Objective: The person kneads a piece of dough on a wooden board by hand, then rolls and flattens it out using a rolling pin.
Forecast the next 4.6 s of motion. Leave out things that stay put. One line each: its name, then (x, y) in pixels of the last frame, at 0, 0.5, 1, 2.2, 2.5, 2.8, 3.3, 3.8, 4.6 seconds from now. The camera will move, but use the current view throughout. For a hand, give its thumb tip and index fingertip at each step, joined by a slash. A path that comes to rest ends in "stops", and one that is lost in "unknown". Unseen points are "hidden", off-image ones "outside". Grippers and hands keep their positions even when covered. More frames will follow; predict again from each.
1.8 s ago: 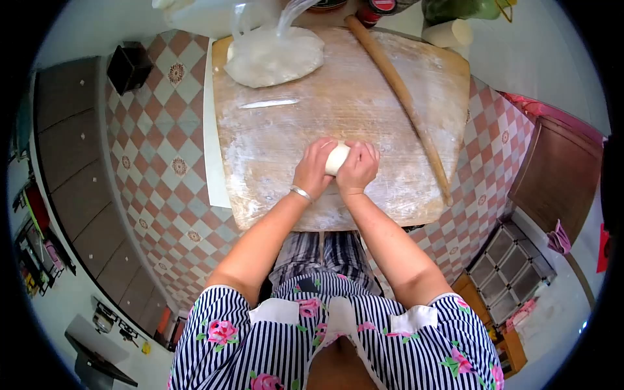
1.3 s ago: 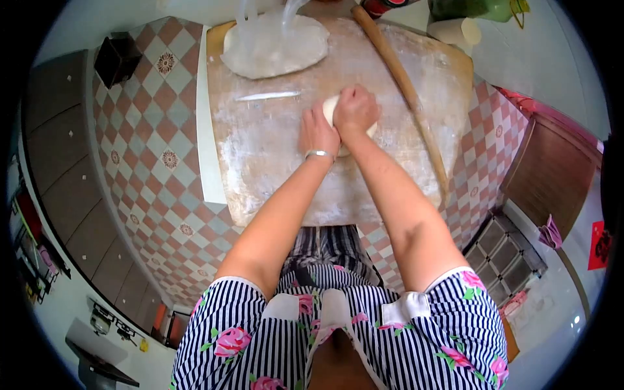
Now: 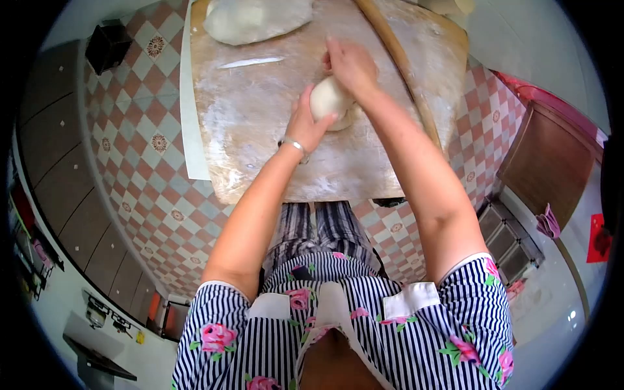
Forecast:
round white dough: (333, 101) (333, 99) (334, 88) (332, 109) (333, 103) (333, 103) (333, 103) (346, 99) (366, 137)
clear plastic bag of flour: (257, 19) (257, 19) (257, 19) (271, 5) (263, 4) (257, 5) (265, 12) (260, 20) (260, 20)
left hand: (334, 118)/(311, 84) (322, 122)/(313, 88) (336, 92)/(307, 74) outside outside (187, 0)/outside (196, 26)/(199, 10) (337, 91)/(322, 73) (358, 159)/(356, 117)
right hand: (327, 44)/(329, 63) (348, 82)/(341, 80) (312, 36)/(320, 52) (347, 69)/(345, 78) (288, 11)/(285, 1) (273, 10)/(280, 18) (266, 12)/(270, 10) outside (378, 93)/(369, 105)

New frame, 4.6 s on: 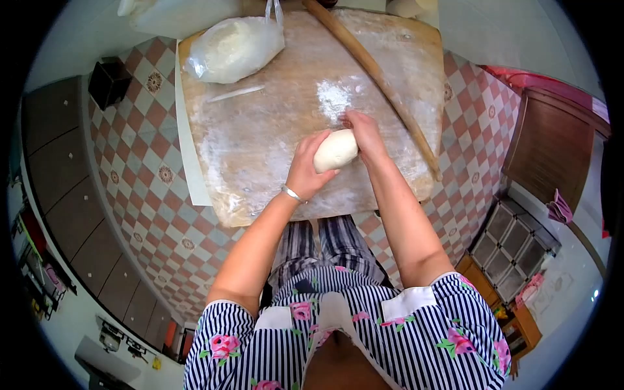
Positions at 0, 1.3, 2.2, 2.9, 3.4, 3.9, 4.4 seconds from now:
round white dough: (335, 150) (314, 161) (300, 155) (290, 125) (296, 157) (292, 129) (291, 150)
left hand: (336, 172)/(328, 133) (309, 174)/(299, 146) (314, 169)/(288, 137) (301, 141)/(275, 126) (306, 170)/(288, 142) (297, 148)/(281, 124) (308, 162)/(281, 131)
right hand: (349, 107)/(343, 120) (331, 144)/(323, 143) (298, 108)/(304, 124) (298, 100)/(300, 107) (303, 121)/(310, 130) (306, 109)/(305, 112) (284, 100)/(294, 112)

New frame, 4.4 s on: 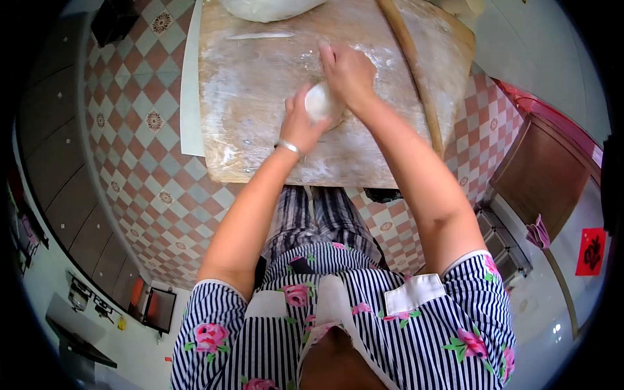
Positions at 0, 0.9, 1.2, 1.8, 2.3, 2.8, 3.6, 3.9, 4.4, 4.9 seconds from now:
round white dough: (324, 102) (324, 86) (322, 107) (323, 87) (320, 103) (322, 93) (355, 106) (355, 104) (350, 103) (358, 93)
left hand: (329, 122)/(306, 84) (320, 96)/(291, 73) (327, 127)/(302, 89) (316, 103)/(297, 76) (323, 123)/(302, 84) (316, 114)/(302, 82) (345, 142)/(345, 130) (375, 110)/(379, 90) (375, 118)/(380, 90) unknown
right hand: (323, 50)/(327, 66) (330, 44)/(329, 55) (333, 58)/(329, 77) (338, 58)/(330, 64) (330, 50)/(330, 68) (344, 73)/(335, 73) (405, 101)/(381, 98) (365, 84)/(365, 77) (343, 85)/(351, 76) (344, 87)/(353, 78)

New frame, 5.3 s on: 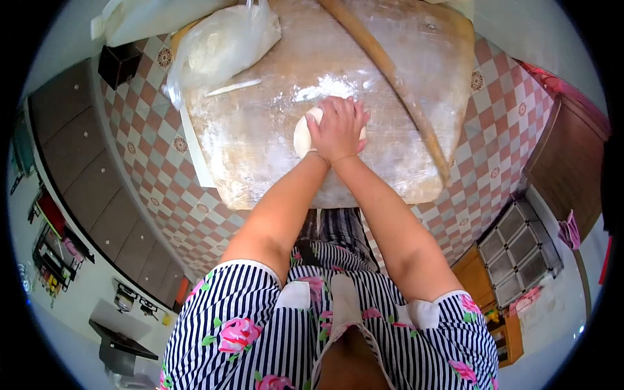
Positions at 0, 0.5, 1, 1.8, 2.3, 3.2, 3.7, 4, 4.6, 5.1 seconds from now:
round white dough: (328, 134) (326, 139) (324, 128) (329, 137) (326, 134) (323, 133) (328, 134) (328, 131) (333, 134) (336, 155)
right hand: (311, 120)/(322, 105) (297, 123)/(305, 106) (286, 125)/(296, 106) (289, 127)/(299, 106) (310, 135)/(324, 100) (339, 116)/(344, 89) (339, 95)/(362, 76) (340, 95)/(361, 74) (347, 92)/(368, 74) (365, 104)/(371, 81)

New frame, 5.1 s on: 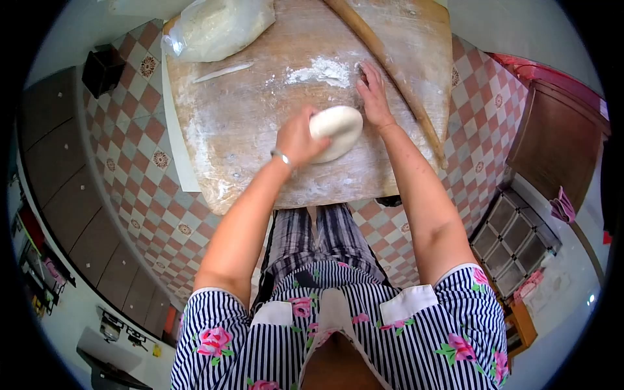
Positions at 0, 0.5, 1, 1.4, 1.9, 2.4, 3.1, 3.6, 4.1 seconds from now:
round white dough: (333, 133) (261, 180) (270, 170) (339, 122) (336, 118) stops
left hand: (328, 140)/(318, 115) (244, 189)/(236, 165) (248, 181)/(248, 160) (334, 121)/(319, 103) (335, 109)/(331, 87) (335, 107)/(329, 84) (217, 13)/(210, 10) (221, 5)/(215, 9) (346, 155)/(349, 122)
right hand: (357, 85)/(362, 63) (295, 143)/(288, 111) (284, 140)/(270, 118) (382, 128)/(379, 117) (339, 95)/(346, 71) (337, 96)/(341, 72) (338, 92)/(345, 72) (340, 92)/(347, 71) (385, 92)/(364, 81)

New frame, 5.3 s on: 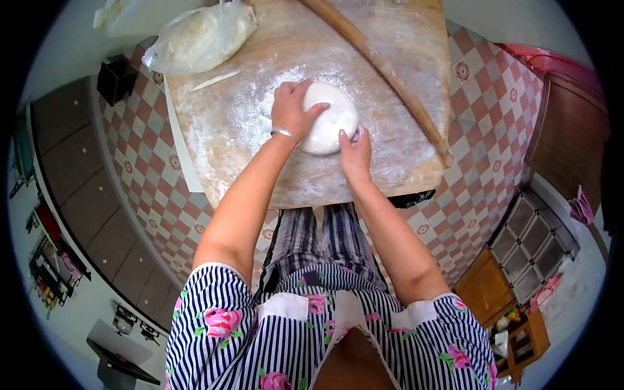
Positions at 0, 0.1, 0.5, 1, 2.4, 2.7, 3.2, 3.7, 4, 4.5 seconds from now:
round white dough: (324, 118) (311, 119) (306, 117) (305, 118) (306, 118) (306, 118) (303, 112) stops
long wooden rolling pin: (388, 74) (388, 74) (388, 74) (388, 74) (311, 124) (307, 119) (301, 101) (303, 96) (302, 86) (302, 72)
left hand: (320, 103)/(304, 79) (300, 112)/(279, 97) (312, 112)/(302, 90) (315, 109)/(305, 85) (243, 135)/(241, 132) (240, 123)/(240, 130) (238, 92)/(235, 99) (272, 84)/(268, 89) (270, 66)/(266, 75) (272, 93)/(261, 90)
right hand: (343, 132)/(354, 124) (342, 121)/(349, 104) (312, 108)/(307, 79) (315, 104)/(309, 76) (349, 121)/(350, 104) (345, 97)/(350, 99) (334, 68)/(340, 70) (330, 76)/(332, 69) (329, 59)/(333, 52) (324, 32)/(333, 28)

